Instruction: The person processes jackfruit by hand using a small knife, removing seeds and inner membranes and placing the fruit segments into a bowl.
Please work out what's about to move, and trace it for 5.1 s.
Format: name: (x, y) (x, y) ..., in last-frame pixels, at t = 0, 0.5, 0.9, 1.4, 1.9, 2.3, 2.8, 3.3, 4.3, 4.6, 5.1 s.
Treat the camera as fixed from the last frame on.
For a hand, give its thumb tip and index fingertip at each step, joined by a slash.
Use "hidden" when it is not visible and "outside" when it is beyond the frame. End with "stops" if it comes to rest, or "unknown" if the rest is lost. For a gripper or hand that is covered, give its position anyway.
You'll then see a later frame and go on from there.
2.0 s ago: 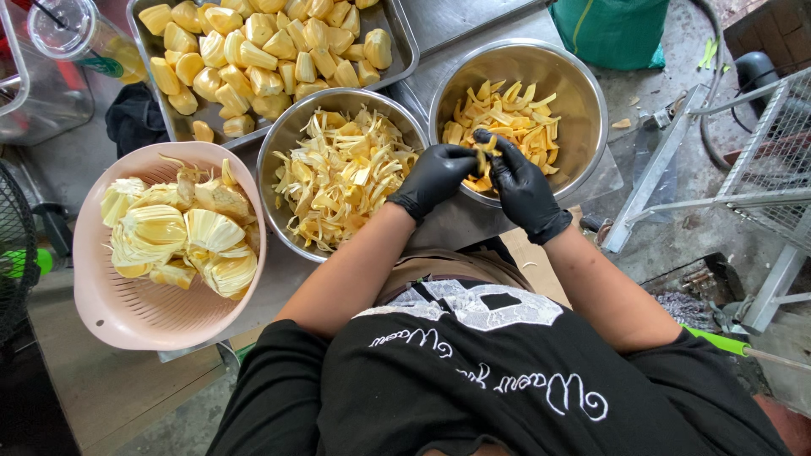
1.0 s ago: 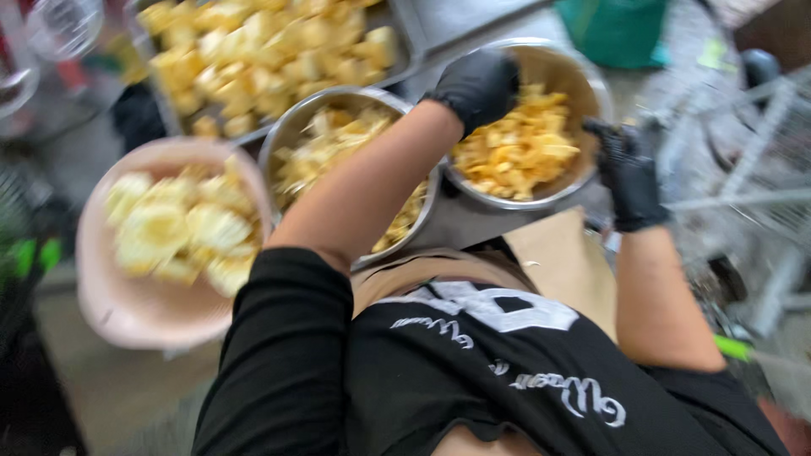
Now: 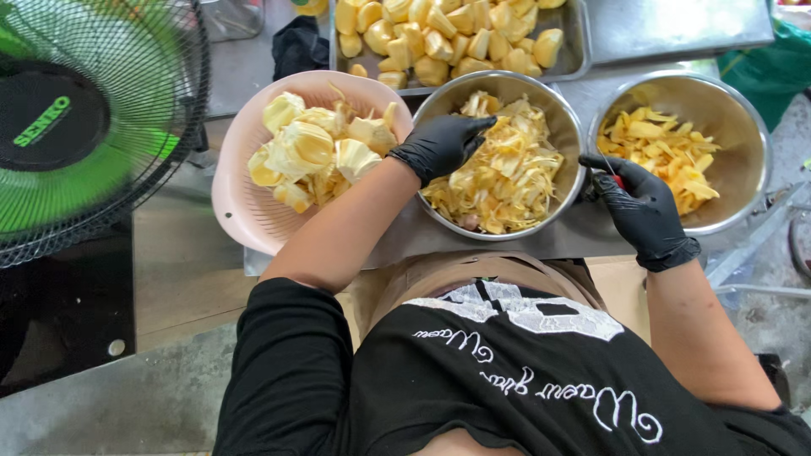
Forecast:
small red-handled knife: (615, 175) (606, 161) (573, 164) (562, 182) (539, 199) (384, 181) (438, 194) (505, 149) (472, 187) (474, 189) hidden
yellow jackfruit pod: hidden hidden hidden (311, 189) (306, 187) (366, 187) (421, 205) (490, 148) (437, 174) (438, 175) (448, 180)
left hand: (479, 147)/(492, 124) (296, 128)/(300, 103) (310, 211)/(292, 202) (326, 209)/(284, 175) (294, 187)/(290, 183) (335, 181)/(358, 170) (373, 222)/(385, 202) (324, 232)/(293, 193) (444, 191)/(442, 165) (443, 192)/(439, 165) (445, 198)/(443, 167)
right hand: (595, 178)/(585, 157) (592, 168)/(577, 156) (568, 179)/(551, 163) (555, 193)/(541, 178) (523, 204)/(507, 187) (373, 224)/(352, 150) (427, 200)/(404, 199) (503, 133)/(469, 133) (476, 197)/(460, 149) (479, 200)/(459, 154) (476, 204)/(461, 149)

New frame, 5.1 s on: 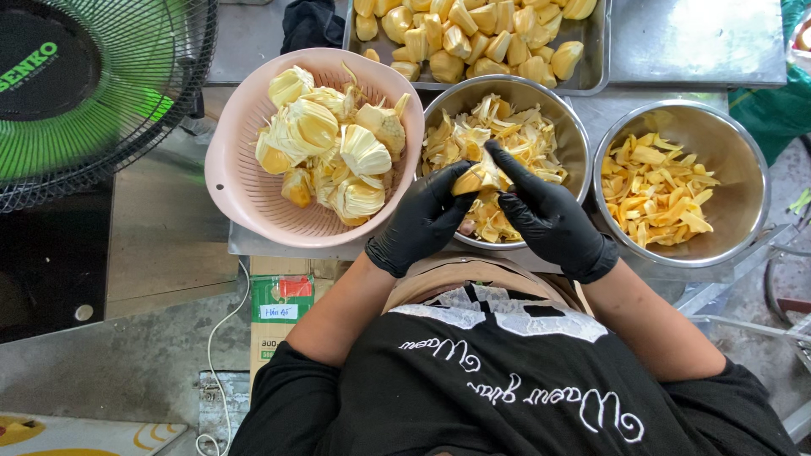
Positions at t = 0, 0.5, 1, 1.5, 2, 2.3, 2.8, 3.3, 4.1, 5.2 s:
small red-handled knife: hidden hidden hidden (530, 235) hidden hidden hidden hidden hidden (545, 173)
yellow jackfruit pod: (475, 179) (476, 190) (480, 182) (481, 173) (464, 165) (443, 168) (453, 173) (460, 170) (467, 177) (460, 161)
left hand: (470, 196)/(472, 165) (466, 208)/(478, 173) (466, 183)/(479, 155) (484, 194)/(487, 160) (454, 169)/(473, 152) (445, 166)/(479, 154) (442, 169)/(473, 168) (462, 192)/(455, 161) (461, 192)/(471, 170) (457, 174)/(463, 164)
right hand: (499, 206)/(493, 150) (502, 208)/(491, 174) (494, 203)/(488, 181) (521, 186)/(500, 173) (526, 184)/(518, 156) (519, 183)/(499, 158) (484, 202)/(471, 159) (477, 189)/(466, 155) (497, 181)/(475, 161) (530, 177)/(512, 164)

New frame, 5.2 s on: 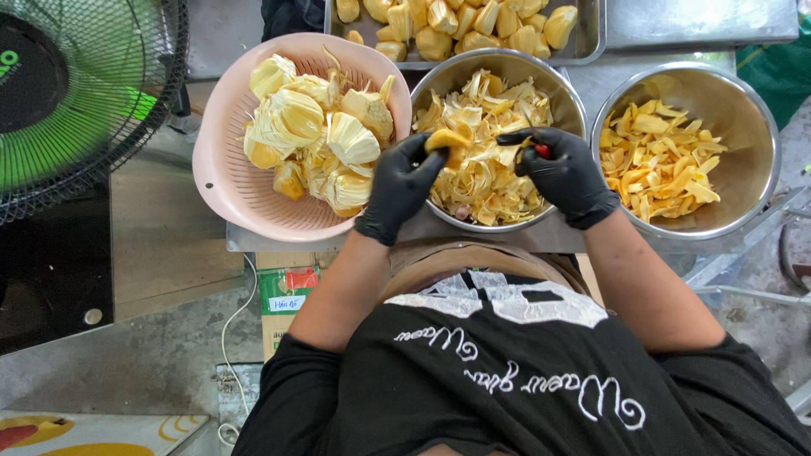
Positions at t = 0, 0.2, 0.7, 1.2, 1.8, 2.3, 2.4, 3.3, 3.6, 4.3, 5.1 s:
small red-handled knife: (537, 148) (529, 154) (527, 167) (618, 163) hidden hidden hidden hidden hidden hidden hidden
yellow jackfruit pod: (446, 142) (454, 137) (501, 139) (585, 182) (610, 164) (599, 169) (593, 145) hidden hidden hidden hidden
left hand: (443, 156)/(450, 145) (450, 147)/(446, 148) (488, 158)/(490, 157) (581, 183)/(584, 184) (581, 181)/(597, 170) (589, 179)/(599, 177) (589, 159)/(599, 149) (619, 162)/(620, 151) (527, 124)/(530, 105) (481, 181)/(466, 133) (293, 171)/(284, 171)
right hand: (522, 153)/(502, 141) (505, 160)/(501, 140) (537, 183)/(531, 133) (637, 171)/(634, 152) (623, 194)/(634, 151) (642, 182)/(667, 144) (634, 189)/(663, 142) (665, 174)/(679, 140) (687, 170)/(718, 157) (636, 139)/(619, 127) (577, 180)/(563, 151)

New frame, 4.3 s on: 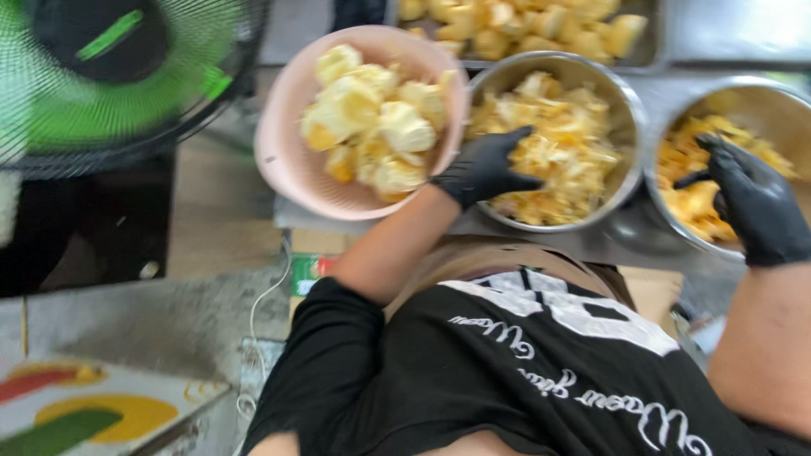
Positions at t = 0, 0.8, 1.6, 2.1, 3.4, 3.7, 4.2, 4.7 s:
small red-handled knife: hidden hidden (611, 147) (589, 170) (588, 178) (610, 165) (538, 174) (548, 184)
yellow jackfruit pod: hidden (356, 145) (515, 178) (511, 161) (507, 151) (483, 153) (509, 162) (512, 169)
jackfruit pod with pale fibers: hidden hidden (585, 158) (586, 149) (571, 98) stops
left hand: (541, 182)/(531, 133) (353, 152)/(343, 151) (509, 197)/(528, 178) (479, 150)/(532, 154) (513, 169)/(518, 135) (493, 178)/(497, 131) (523, 184)/(523, 148) (519, 187)/(523, 157)
right hand: (714, 158)/(696, 144) (643, 193)/(632, 162) (561, 171)/(561, 142) (594, 141)/(572, 124) (566, 184)/(552, 178) (581, 177)/(591, 164) (543, 188)/(537, 142) (546, 190)/(534, 150)

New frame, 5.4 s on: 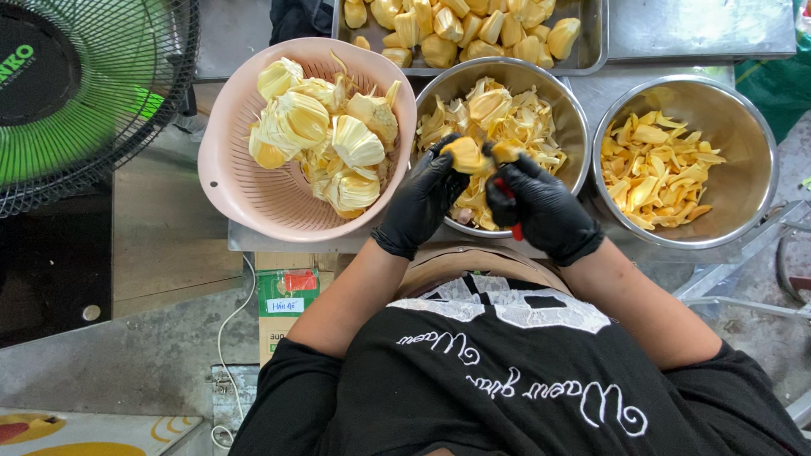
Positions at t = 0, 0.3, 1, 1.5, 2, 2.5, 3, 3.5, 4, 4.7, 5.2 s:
small red-handled knife: (506, 196) (511, 185) (523, 162) (567, 178) (652, 173) (497, 207) (508, 196) (513, 198) hidden hidden (524, 163)
yellow jackfruit pod: (464, 155) (450, 152) (470, 159) (469, 178) (466, 177) (474, 183) (477, 188) (487, 179) (475, 168) (471, 174) (461, 163)
left hand: (443, 157)/(459, 138) (424, 156)/(449, 128) (472, 182)/(451, 129) (468, 196)/(476, 150) (473, 191)/(484, 161) (481, 200)/(484, 164) (476, 204)/(482, 169) (475, 188)/(495, 155) (467, 183)/(477, 144) (459, 179)/(471, 147) (444, 160)/(466, 138)
right hand: (512, 169)/(497, 156) (557, 134)/(541, 123) (492, 175)/(495, 161) (574, 147)/(554, 147) (663, 138)/(642, 141) (507, 221)/(499, 167) (505, 203)/(496, 152) (507, 201)/(495, 165) (507, 205)/(493, 164) (508, 191)/(490, 143) (538, 177)/(540, 124)

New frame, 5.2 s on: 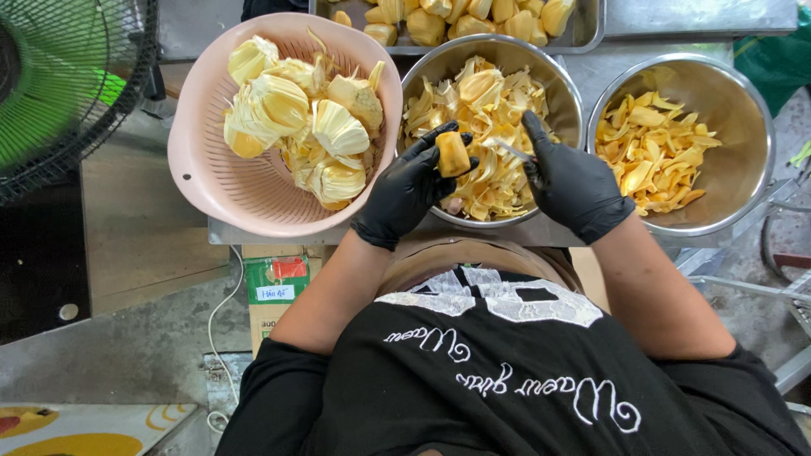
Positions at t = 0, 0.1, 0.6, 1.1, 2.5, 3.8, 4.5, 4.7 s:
small red-handled knife: (517, 152) (526, 149) (485, 177) hidden (511, 173) (481, 193) (545, 153) (567, 139)
yellow jackfruit pod: (451, 153) (445, 151) (463, 159) (474, 174) (462, 159) (463, 179) (474, 121) (533, 113)
left hand: (433, 151)/(456, 127) (427, 145)/(449, 122) (447, 158)/(466, 141) (458, 170)/(472, 156) (463, 178)/(464, 137) (466, 190)/(466, 172) (474, 129)/(484, 128) (528, 138)/(535, 135)
right hand: (532, 167)/(533, 110) (541, 166)/(536, 118) (497, 187)/(480, 136) (500, 175)/(468, 130) (477, 192)/(481, 141) (483, 204)/(464, 162) (542, 158)/(541, 115) (570, 155)/(581, 105)

